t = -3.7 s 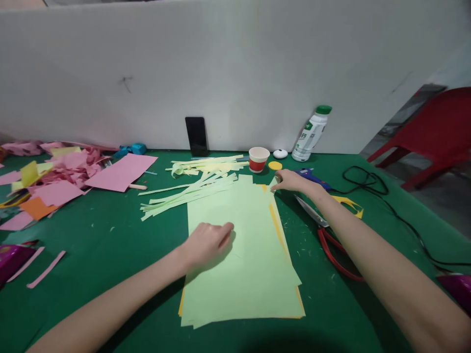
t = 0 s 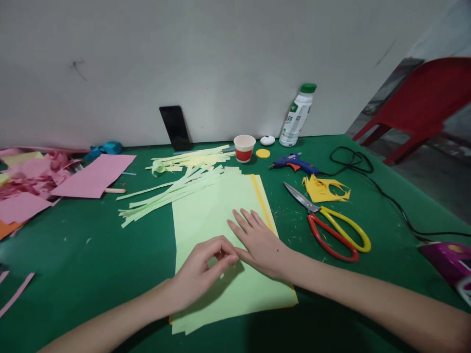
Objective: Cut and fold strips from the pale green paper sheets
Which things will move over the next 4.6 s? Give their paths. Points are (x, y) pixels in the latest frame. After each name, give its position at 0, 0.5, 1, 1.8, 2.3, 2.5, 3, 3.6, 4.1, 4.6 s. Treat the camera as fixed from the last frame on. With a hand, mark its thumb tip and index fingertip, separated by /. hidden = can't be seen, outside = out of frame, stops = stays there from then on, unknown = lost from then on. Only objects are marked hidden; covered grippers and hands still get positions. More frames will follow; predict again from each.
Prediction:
pale green paper strip: (249, 208) (243, 185) stops
blue hot glue gun: (294, 163) (296, 163) (311, 157) stops
left hand: (236, 254)/(235, 267) (242, 266)/(240, 278) (244, 269)/(240, 280) (209, 198)/(251, 204) (207, 192)/(267, 184) (203, 195)/(260, 183) (233, 194)/(271, 182) (245, 199)/(266, 179) (274, 231)/(288, 225) (272, 237)/(279, 241)
right hand: (229, 249)/(227, 222) (304, 170)/(311, 166) (316, 166)/(324, 161) (256, 242)/(240, 240) (238, 302)/(225, 262) (236, 299)/(227, 257) (278, 259)/(262, 216) (284, 221)/(267, 202) (272, 219)/(263, 218) (267, 231)/(266, 220)

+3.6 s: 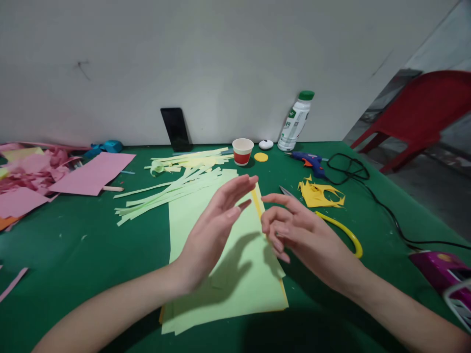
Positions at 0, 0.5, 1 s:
left hand: (235, 202)/(256, 183) (261, 233)/(274, 228) (259, 239)/(265, 243)
right hand: (274, 224)/(258, 205) (262, 222)/(251, 221) (254, 233)/(254, 223)

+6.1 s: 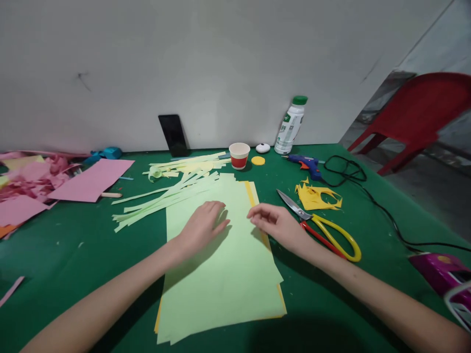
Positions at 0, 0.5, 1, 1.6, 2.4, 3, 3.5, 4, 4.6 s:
pale green paper strip: (238, 214) (238, 214) (234, 203) (215, 194) (220, 226) (223, 237) (222, 240) (225, 224) (173, 255)
left hand: (229, 220)/(227, 210) (226, 243)/(231, 234) (224, 243)/(232, 233) (214, 216)/(213, 199) (224, 237)/(218, 256) (228, 236)/(221, 262) (225, 242)/(216, 272) unknown
right hand: (251, 220)/(249, 222) (231, 180)/(232, 176) (231, 180)/(232, 176) (226, 181)/(228, 180) (247, 201)/(250, 202) (241, 219)/(242, 230) (250, 210)/(240, 225) (280, 181)/(277, 185) (258, 212)/(245, 220)

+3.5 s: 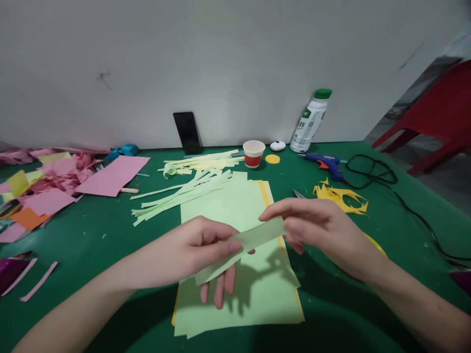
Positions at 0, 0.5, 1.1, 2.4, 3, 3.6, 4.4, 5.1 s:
pale green paper strip: (243, 243) (248, 227) (194, 255) (230, 274) (235, 276) (231, 284) (236, 282) (225, 283)
right hand: (275, 214)/(263, 229) (306, 183)/(303, 187) (283, 216)/(269, 225) (279, 229)/(285, 235) (277, 226)/(281, 235) (277, 227)/(279, 236) (274, 228)/(279, 241) (281, 214)/(289, 223)

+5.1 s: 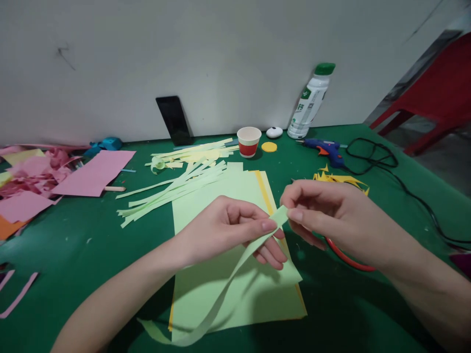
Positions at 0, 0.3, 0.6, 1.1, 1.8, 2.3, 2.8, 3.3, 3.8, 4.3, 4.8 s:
pale green paper strip: (221, 297) (219, 293) (214, 274) (221, 293) (214, 290) (205, 266) (219, 271) (255, 254) (253, 254) (256, 256) (261, 251)
left hand: (283, 224)/(287, 246) (284, 225)/(284, 244) (279, 220)/(279, 238) (265, 243)/(268, 264) (262, 254)/(266, 271) (266, 252)/(259, 263) (277, 258)/(265, 269) (258, 266)/(245, 273) (253, 267)/(237, 272) (261, 264)/(244, 269) (261, 252)/(251, 260)
right hand: (284, 212)/(294, 223) (289, 202)/(301, 213) (291, 196)/(302, 206) (275, 236)/(272, 244) (289, 220)/(292, 227) (306, 230)/(331, 249) (304, 236)/(308, 247) (287, 257)/(323, 288) (284, 263)/(284, 268) (267, 263)/(281, 293) (267, 260)/(283, 284)

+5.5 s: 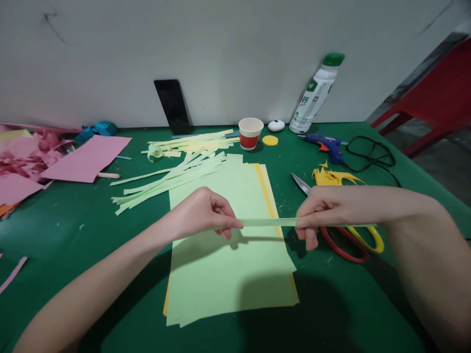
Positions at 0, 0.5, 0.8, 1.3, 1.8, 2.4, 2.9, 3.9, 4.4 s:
pale green paper strip: (283, 222) (257, 238) (271, 232) (282, 211) (292, 186) (245, 231) (204, 245) (258, 212) (266, 219)
left hand: (245, 230)/(237, 231) (255, 245)/(247, 249) (253, 235)/(242, 245) (230, 267)/(210, 286) (280, 325)/(262, 332) (246, 175)/(243, 198) (262, 199)/(259, 217) (257, 214)/(248, 239) (257, 224)/(246, 249)
right hand: (296, 233)/(310, 255) (253, 245)/(263, 269) (276, 239)/(293, 272) (293, 212)/(309, 246) (281, 194)/(286, 221) (253, 214)/(255, 224) (261, 193)/(274, 204) (266, 204)/(260, 213) (277, 215)/(275, 227)

